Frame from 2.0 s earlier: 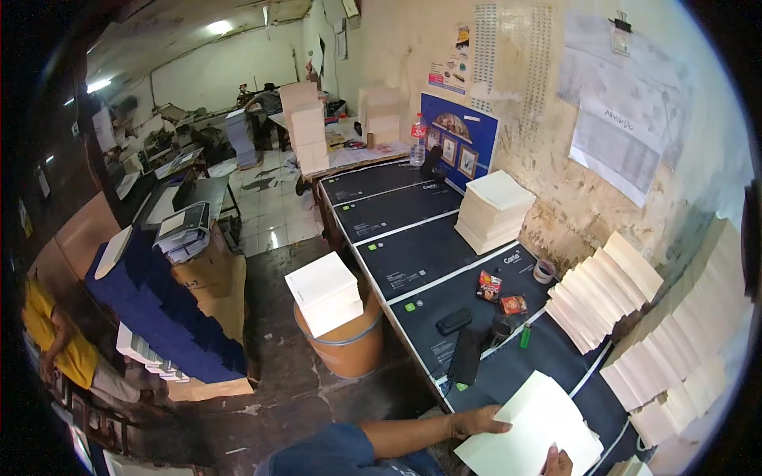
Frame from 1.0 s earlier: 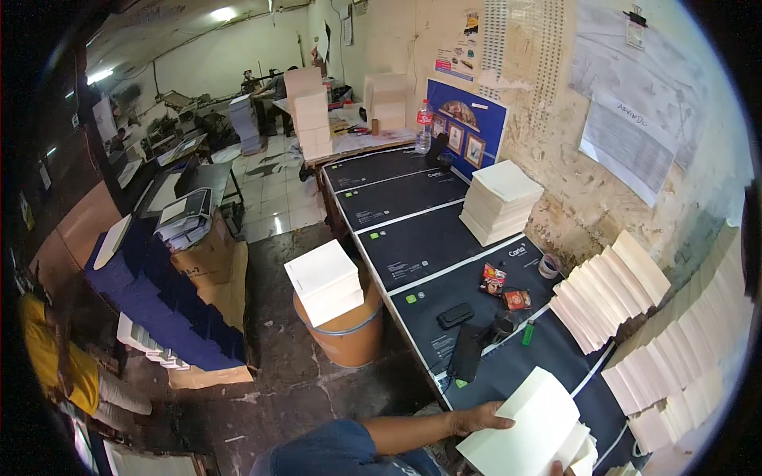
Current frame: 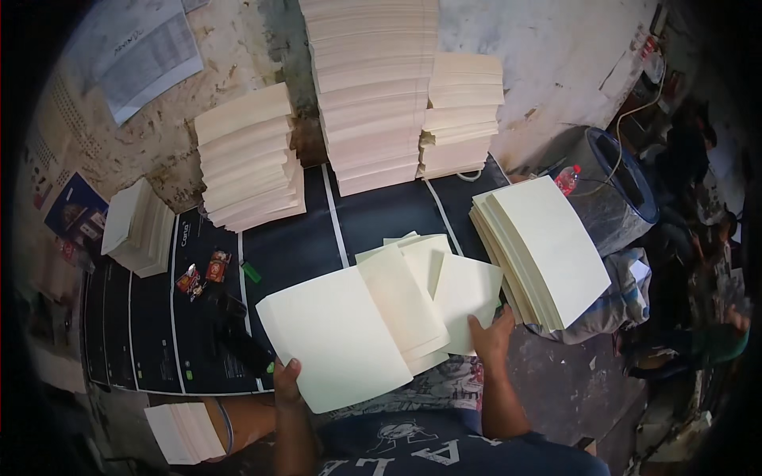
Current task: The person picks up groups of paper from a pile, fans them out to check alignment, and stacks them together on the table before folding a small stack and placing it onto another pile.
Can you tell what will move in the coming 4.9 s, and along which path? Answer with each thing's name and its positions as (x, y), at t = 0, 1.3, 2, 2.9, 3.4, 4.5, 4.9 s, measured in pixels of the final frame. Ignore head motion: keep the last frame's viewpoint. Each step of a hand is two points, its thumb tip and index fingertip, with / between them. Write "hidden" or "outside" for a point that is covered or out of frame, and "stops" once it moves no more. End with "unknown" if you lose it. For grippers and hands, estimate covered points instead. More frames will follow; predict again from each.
stack of cream paper sheets: (333, 339) (331, 340) (312, 350) (305, 350) (307, 349) (316, 344) (303, 350)
loose cream paper sheets: (450, 295) (398, 302) (407, 304) (406, 305) (403, 305) (410, 298) (396, 309)
left hand: (296, 361)/(298, 336) (290, 366)/(292, 342) (284, 368)/(274, 344) stops
right hand: (476, 317)/(503, 302) (450, 363)/(436, 323) (431, 294)/(432, 276) (431, 298)/(447, 299) (408, 304)/(424, 304) (414, 306)/(409, 278) (410, 304)/(425, 303)

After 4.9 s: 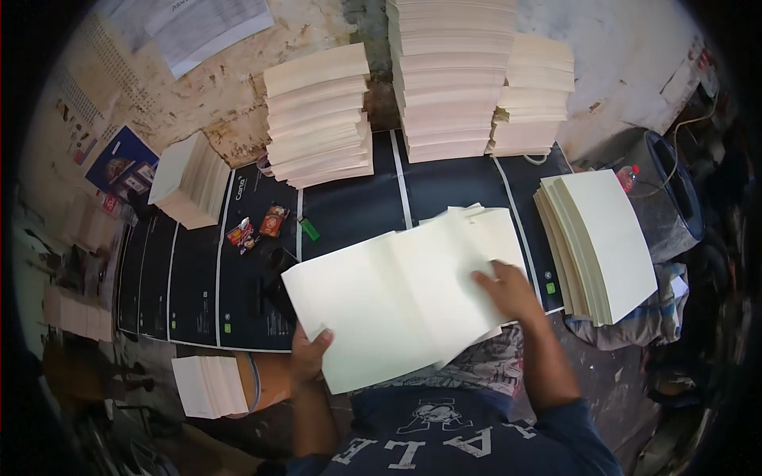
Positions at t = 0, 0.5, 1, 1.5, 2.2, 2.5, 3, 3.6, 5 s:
stack of cream paper sheets: (357, 312) (361, 309) (355, 307) (367, 312) (369, 313) (355, 314) (370, 313) (361, 313) (376, 309)
loose cream paper sheets: (460, 280) (464, 277) (460, 278) (468, 266) (468, 266) (447, 278) (467, 256) (455, 275) (480, 260)
right hand: (472, 278)/(485, 279) (465, 281)/(481, 291) (470, 277)/(492, 248) outside (437, 291)/(458, 292) (438, 292)/(456, 285) (425, 297)/(448, 289) (438, 293)/(456, 291) (443, 304)/(464, 300)

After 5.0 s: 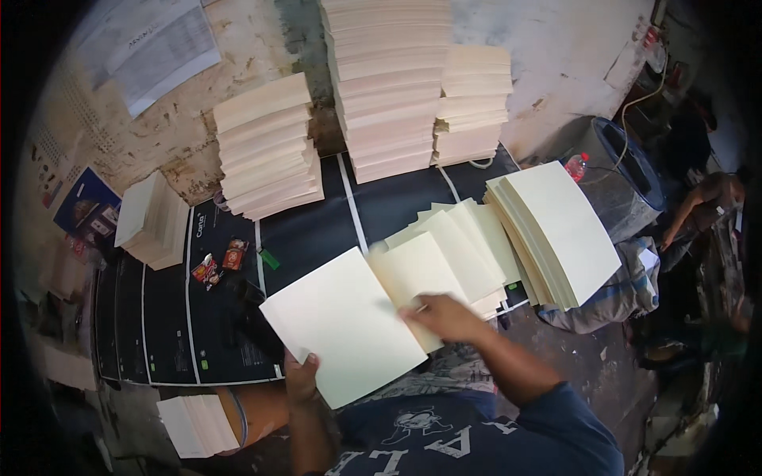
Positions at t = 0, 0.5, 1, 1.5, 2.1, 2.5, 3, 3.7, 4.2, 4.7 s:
stack of cream paper sheets: (342, 327) (332, 330) (324, 332) (322, 334) (323, 330) (339, 332) (325, 335) (331, 332) (350, 324) (354, 325)
loose cream paper sheets: (435, 268) (438, 275) (424, 283) (422, 276) (420, 278) (435, 267) (438, 272) (427, 285) (436, 268) (436, 268)
left hand: (316, 353)/(302, 326) (303, 358)/(291, 327) (302, 357)/(290, 328) (293, 361)/(280, 329) (295, 358)/(281, 326) (309, 354)/(297, 326) (297, 353)/(286, 326) (303, 352)/(293, 324) (315, 346)/(304, 320) (314, 344)/(311, 317)
right hand: (405, 314)/(427, 308) (455, 272)/(468, 261) (449, 272)/(455, 284) (464, 268)/(465, 276) (452, 270)/(447, 254) (395, 309)/(403, 302) (440, 281)/(444, 270) (421, 294)/(434, 293) (395, 309)/(410, 304) (388, 311)/(404, 307)

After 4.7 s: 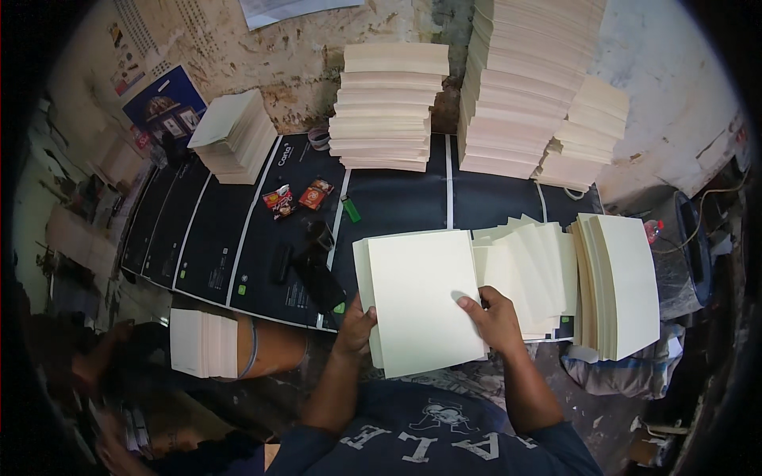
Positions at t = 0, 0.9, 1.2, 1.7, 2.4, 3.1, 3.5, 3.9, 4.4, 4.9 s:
stack of cream paper sheets: (420, 302) (422, 292) (405, 301) (399, 301) (383, 298) (393, 302) (388, 305) (401, 302) stops
loose cream paper sheets: (524, 276) (524, 276) (524, 276) (524, 276) (494, 282) (513, 274) (494, 286) (500, 283) (524, 277) (524, 277)
left hand: (374, 308)/(379, 280) (385, 297)/(395, 277) (366, 307)/(364, 279) (360, 310)/(358, 280) (353, 311)/(347, 282) (360, 319)/(357, 283) (356, 320)/(350, 286) (368, 319)/(360, 284) (372, 315)/(363, 283) (362, 320)/(351, 285)
right hand: (459, 300)/(471, 302) (458, 292)/(468, 297) (467, 294)/(478, 295) (445, 301)/(461, 290) (488, 290)/(497, 290) (464, 291)/(467, 289) (504, 283)/(512, 281) (483, 284)/(490, 291) (546, 290)/(539, 255) (554, 395)/(552, 375)

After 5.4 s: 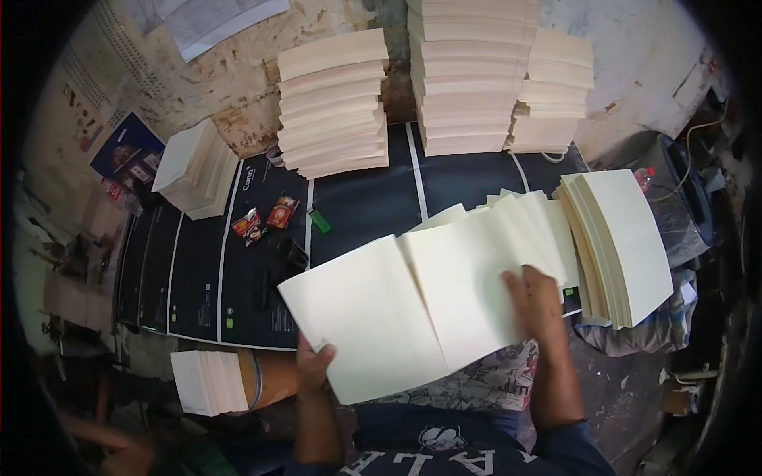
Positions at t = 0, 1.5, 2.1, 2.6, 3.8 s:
stack of cream paper sheets: (362, 319) (381, 315) (403, 313) (375, 317) (381, 312)
loose cream paper sheets: (476, 280) (488, 267) (505, 252) (466, 272) (495, 260)
left hand: (335, 346)/(321, 310) (351, 338)/(340, 304) (367, 340)/(355, 305) (352, 337)/(342, 304) (351, 332)/(344, 298)
right hand: (497, 280)/(507, 291) (492, 290)/(503, 290) (456, 308)/(472, 283) (478, 284)/(492, 279) (515, 259)/(515, 261)

